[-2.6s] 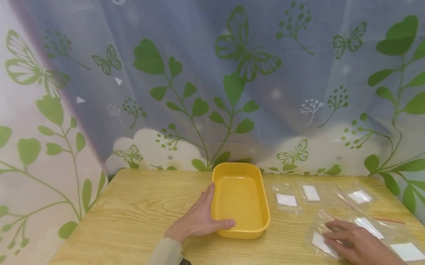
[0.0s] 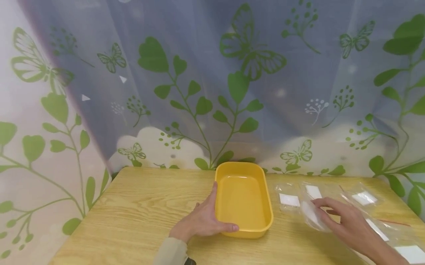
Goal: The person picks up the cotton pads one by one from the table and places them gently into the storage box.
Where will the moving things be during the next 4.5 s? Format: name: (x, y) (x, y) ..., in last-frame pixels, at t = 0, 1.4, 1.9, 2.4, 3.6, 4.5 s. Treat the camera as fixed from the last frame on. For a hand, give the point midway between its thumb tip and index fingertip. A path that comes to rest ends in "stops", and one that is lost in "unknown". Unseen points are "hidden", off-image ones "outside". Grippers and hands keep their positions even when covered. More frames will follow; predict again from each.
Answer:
cotton pad in clear zip bag: (311, 213) (267, 192) (253, 192) (244, 192) (241, 209) (241, 209)
right hand: (308, 205) (267, 186) (255, 184) (246, 186) (240, 191) (257, 188)

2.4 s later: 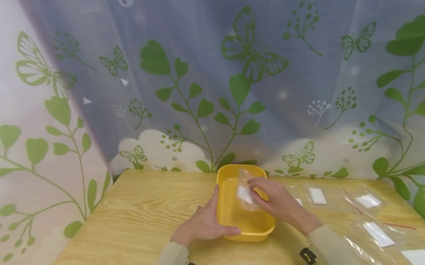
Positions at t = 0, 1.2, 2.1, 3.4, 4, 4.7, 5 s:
cotton pad in clear zip bag: (246, 194) (243, 212) stops
right hand: (248, 189) (241, 194) (259, 190) (286, 188) (287, 189) (287, 198) (288, 198)

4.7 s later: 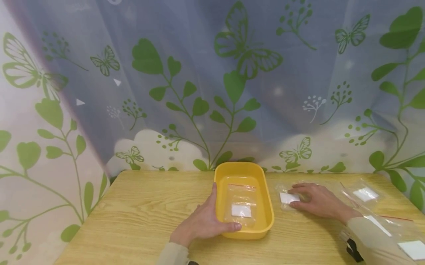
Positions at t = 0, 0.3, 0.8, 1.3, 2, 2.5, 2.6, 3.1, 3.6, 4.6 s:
cotton pad in clear zip bag: (289, 198) (288, 198) (287, 198) (287, 197) (288, 197) (288, 197) (288, 196) (287, 197) (285, 195) (276, 192)
right hand: (285, 195) (286, 194) (286, 193) (287, 195) (288, 196) (290, 195) (290, 194) (289, 194) (288, 194) (277, 190)

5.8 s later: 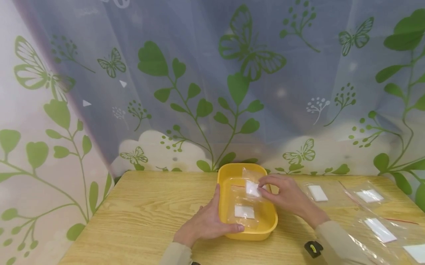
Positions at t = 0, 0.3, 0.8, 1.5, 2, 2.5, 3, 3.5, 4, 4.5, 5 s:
cotton pad in clear zip bag: (253, 188) (250, 189) (248, 189) (250, 201) stops
right hand: (257, 187) (253, 186) (252, 187) (251, 186) (256, 183) (263, 182) (272, 183) (282, 187) (292, 188) (302, 184) (311, 183)

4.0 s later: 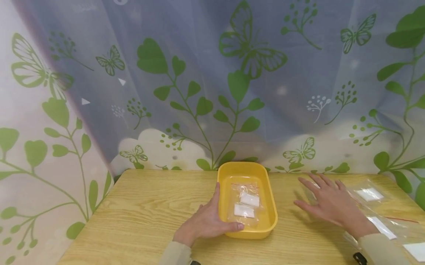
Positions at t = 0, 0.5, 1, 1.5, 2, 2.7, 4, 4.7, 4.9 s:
cotton pad in clear zip bag: (318, 191) (318, 191) (318, 191) (316, 191) (316, 191) (316, 191) (312, 190) (304, 192) (301, 192)
right hand: (292, 187) (302, 183) (311, 182) (314, 186) (314, 189) (314, 188) (312, 186) (305, 188) (301, 188)

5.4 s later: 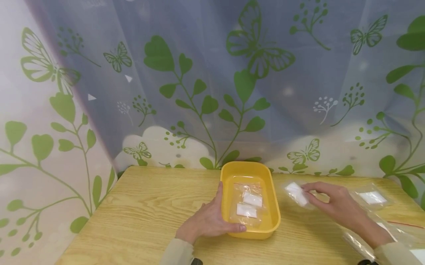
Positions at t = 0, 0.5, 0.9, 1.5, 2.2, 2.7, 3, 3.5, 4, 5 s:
cotton pad in clear zip bag: (297, 194) (288, 194) (281, 195) (271, 194) (255, 196) (248, 195) (245, 195) (242, 199) (239, 202) (241, 208)
right hand: (300, 191) (289, 190) (282, 190) (273, 190) (260, 192) (251, 190) (249, 191) (247, 194) (244, 196) (253, 190)

